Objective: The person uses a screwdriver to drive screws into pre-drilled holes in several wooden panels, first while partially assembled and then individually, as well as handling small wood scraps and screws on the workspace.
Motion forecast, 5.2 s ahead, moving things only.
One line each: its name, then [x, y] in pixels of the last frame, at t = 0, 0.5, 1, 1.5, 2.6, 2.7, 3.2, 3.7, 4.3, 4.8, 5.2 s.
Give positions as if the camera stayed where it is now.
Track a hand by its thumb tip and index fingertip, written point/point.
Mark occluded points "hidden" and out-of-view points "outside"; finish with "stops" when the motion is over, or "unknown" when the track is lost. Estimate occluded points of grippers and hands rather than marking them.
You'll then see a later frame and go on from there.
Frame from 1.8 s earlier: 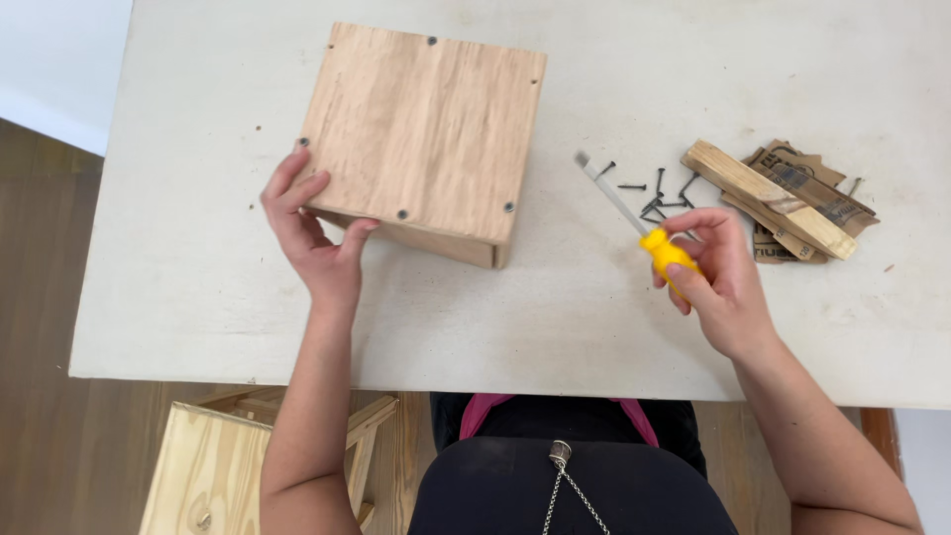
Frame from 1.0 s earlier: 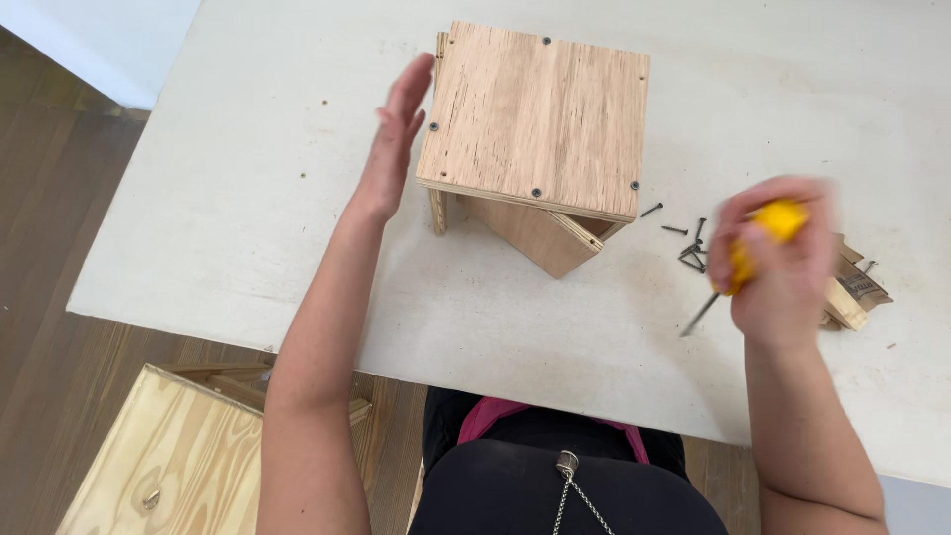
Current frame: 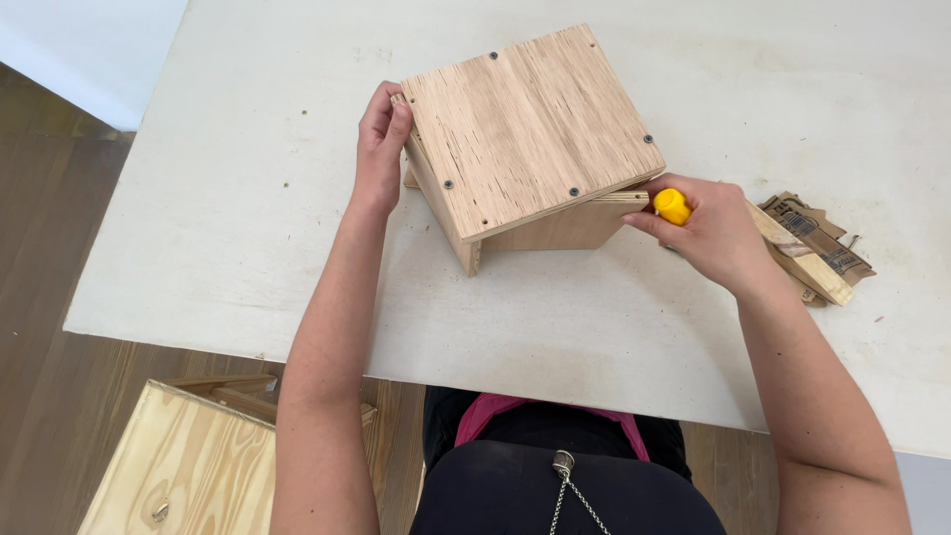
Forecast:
plywood box: [526, 144] [513, 139] [484, 161] [494, 160] [522, 186] [523, 187] [526, 188] [528, 189] [520, 181] [522, 195] [523, 219]
yellow-handled screwdriver: [670, 207] [802, 156] [450, 81] [430, 81] [409, 128] [413, 129] [406, 137] [412, 121] [420, 138] [455, 102] [431, 164]
left hand: [405, 101]/[414, 114] [437, 242]/[391, 105] [414, 178]/[368, 82] [423, 186]/[385, 85] [390, 127]/[426, 112] stops
right hand: [625, 219]/[635, 209] [842, 138]/[829, 107] outside [464, 9]/outside [362, 55]/[431, 40] [372, 63]/[438, 43] [361, 94]/[404, 57] [409, 134]/[439, 83] [391, 92]/[474, 66] [412, 192]/[486, 74] [435, 166]/[441, 131]

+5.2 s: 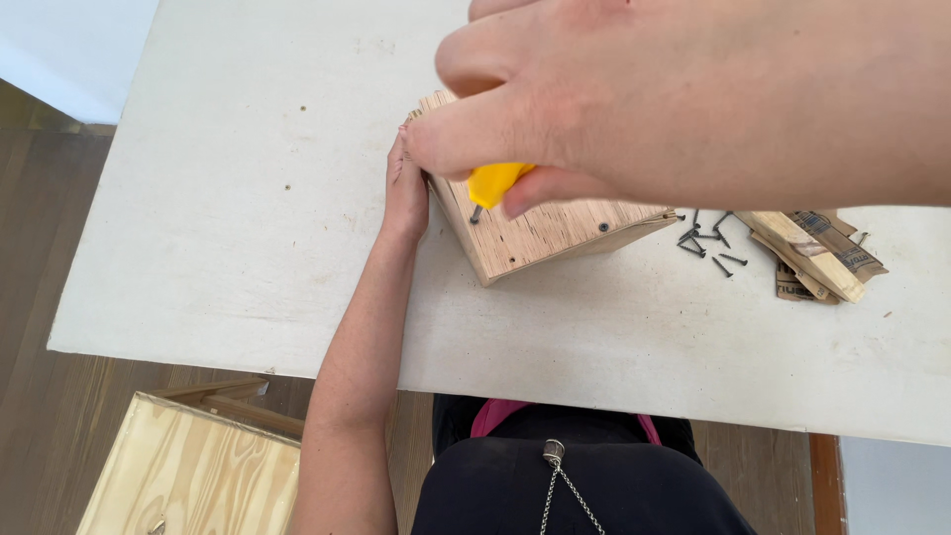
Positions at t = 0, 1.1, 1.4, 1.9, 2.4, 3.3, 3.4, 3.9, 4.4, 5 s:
plywood box: [553, 226] [545, 193] [543, 198] [546, 188] [547, 194] [549, 183] [550, 183] [553, 220] [544, 180] [544, 179]
yellow-handled screwdriver: [493, 181] [511, 161] [516, 164] [505, 170] [494, 160] [513, 161] [507, 162] [489, 160] [504, 117] [488, 143]
small plywood side panel: [456, 220] [441, 206] stops
left hand: [405, 127]/[436, 106] [440, 221]/[449, 133] [413, 138]/[419, 89] [404, 131]/[438, 111] stops
right hand: [497, 183]/[507, 146] [477, 138]/[575, 76] [507, 121]/[596, 77] [459, 159]/[543, 63] [526, 121]/[571, 44] [497, 125]/[582, 76] [493, 126]/[564, 88] [479, 274]/[460, 186] [460, 47]/outside [501, 100]/outside

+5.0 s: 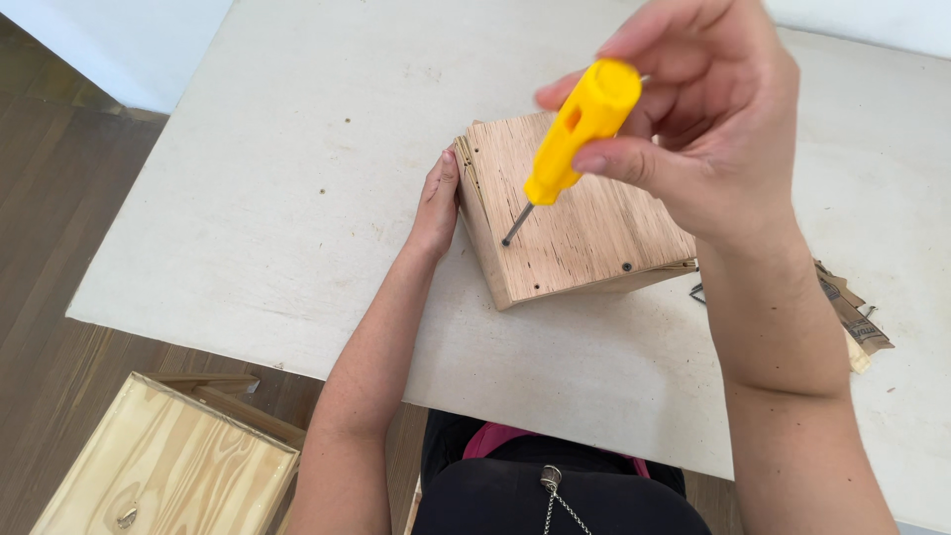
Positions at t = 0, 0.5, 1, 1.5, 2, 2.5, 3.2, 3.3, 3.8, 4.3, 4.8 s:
plywood box: [580, 213] [575, 224] [578, 215] [564, 244] [581, 213] [546, 258] [580, 215] [582, 205] [584, 192] stops
yellow-handled screwdriver: [554, 171] [545, 193] [551, 164] [537, 191] [540, 179] [543, 173] [541, 155] [545, 160] [753, 343] [649, 345] [633, 346]
small plywood side panel: [478, 226] [478, 227] [478, 227] [478, 228] [481, 234] [485, 248] [484, 250] [485, 249] [484, 243] [467, 176] [486, 248]
left hand: [449, 151]/[477, 135] [449, 152]/[479, 139] [448, 153]/[482, 145] [449, 153]/[481, 139] [488, 179]/[467, 117] [503, 186]/[461, 115] stops
right hand: [572, 135]/[659, 15] [537, 152]/[552, 121] [574, 123]/[645, 44] [521, 146]/[558, 91] [556, 126]/[529, 98] [527, 186]/[540, 117] [521, 160]/[527, 102] [553, 160]/[536, 105] [814, 360]/[831, 319] [661, 368]/[685, 349] [673, 341]/[691, 311]

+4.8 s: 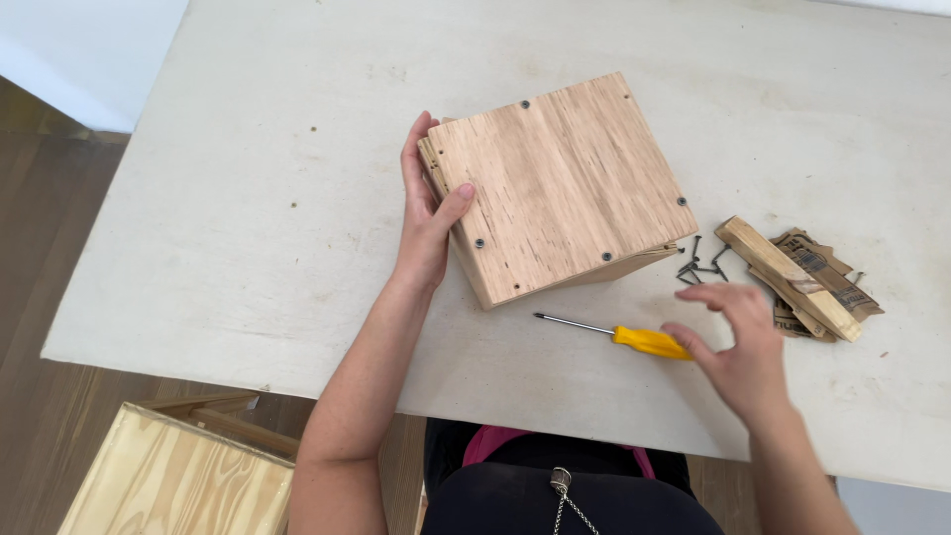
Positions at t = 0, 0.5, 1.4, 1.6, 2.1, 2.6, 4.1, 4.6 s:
plywood box: [560, 190] [566, 145] [576, 139] [571, 136] [590, 167] stops
right hand: [663, 329]/[679, 297] [467, 272]/[481, 235] [469, 257]/[491, 242] [472, 254]/[466, 249] [462, 242]/[485, 233] [462, 268]/[481, 225] [482, 284]/[435, 232] [478, 248]/[469, 261]

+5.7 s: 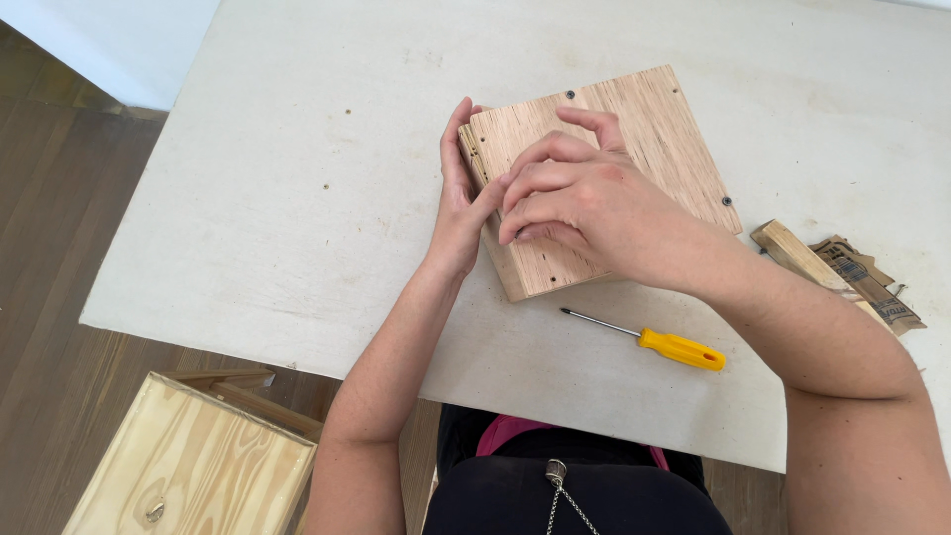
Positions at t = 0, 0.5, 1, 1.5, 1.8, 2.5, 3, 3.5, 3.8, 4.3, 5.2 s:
plywood box: [636, 153] [636, 130] [594, 179] [592, 178] [589, 181] [605, 177] [607, 176] [584, 176] [582, 177] [581, 177] [592, 178]
yellow-handled screwdriver: [651, 339] [651, 339] [651, 339] [651, 339] [651, 339] [662, 339] [919, 212] [677, 145] [674, 146] [672, 146] [781, 186]
small plywood side panel: [493, 245] [494, 242] [485, 160] [487, 153] [478, 155] [494, 215] [505, 238] [457, 233] [442, 228] [424, 216] [424, 216]
dark metal screw: [517, 233] [532, 218] [763, 243] hidden hidden hidden hidden hidden hidden hidden hidden
left hand: [507, 172]/[468, 106] [508, 176]/[466, 104] [513, 180]/[469, 108] [512, 177]/[466, 103] [506, 180]/[460, 106] [520, 204]/[488, 118] [501, 184]/[496, 118] [393, 133]/[426, 156] [401, 155]/[416, 146] [423, 169]/[411, 128] [514, 220]/[535, 205]
right hand: [506, 239]/[504, 238] [532, 228]/[520, 226] [774, 241]/[783, 234] [699, 262]/[688, 246] [730, 236]/[724, 214] [701, 364]/[697, 333] outside/[943, 207] [638, 205]/[648, 178] [637, 209]/[641, 180] [630, 208]/[634, 185] [854, 184]/outside

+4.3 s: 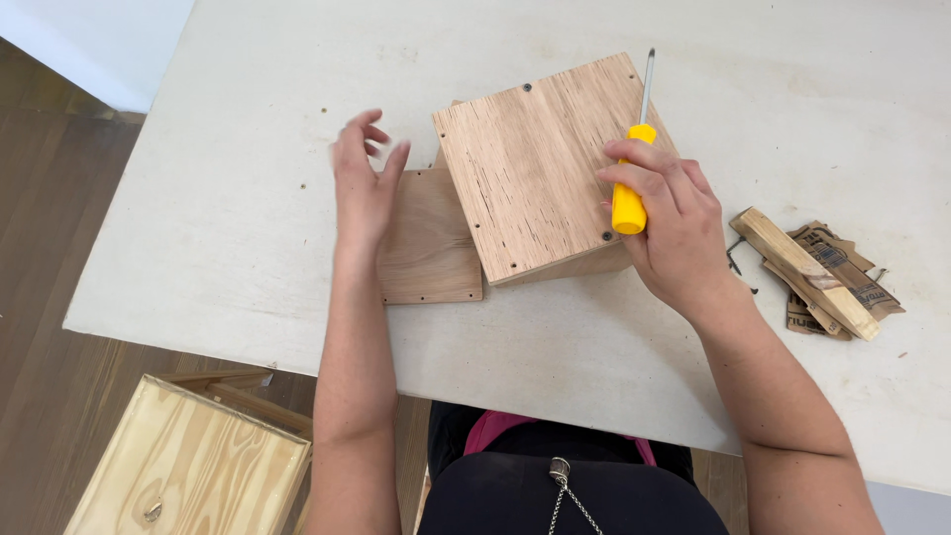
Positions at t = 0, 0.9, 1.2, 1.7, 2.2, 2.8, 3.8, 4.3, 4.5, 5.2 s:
plywood box: [550, 171] [566, 171] stops
yellow-handled screwdriver: [640, 137] [737, 175] [739, 170] [716, 146] [670, 147] [679, 179] [693, 203] [698, 162] [698, 176] [696, 186]
left hand: [401, 167]/[387, 125] [487, 216]/[511, 200] [489, 216]/[513, 200] [487, 212]/[509, 199] [489, 213]/[511, 197] [491, 211]/[513, 193] [491, 213]/[511, 199] stops
right hand: [599, 201]/[602, 178] [802, 171]/[911, 43] [796, 164]/[885, 30] [762, 119]/[776, 61] [685, 87]/[705, 2] [755, 188]/[692, 188] [653, 208]/[785, 94] [722, 168]/[696, 79] [672, 124]/[740, 26] [668, 165]/[810, 91]

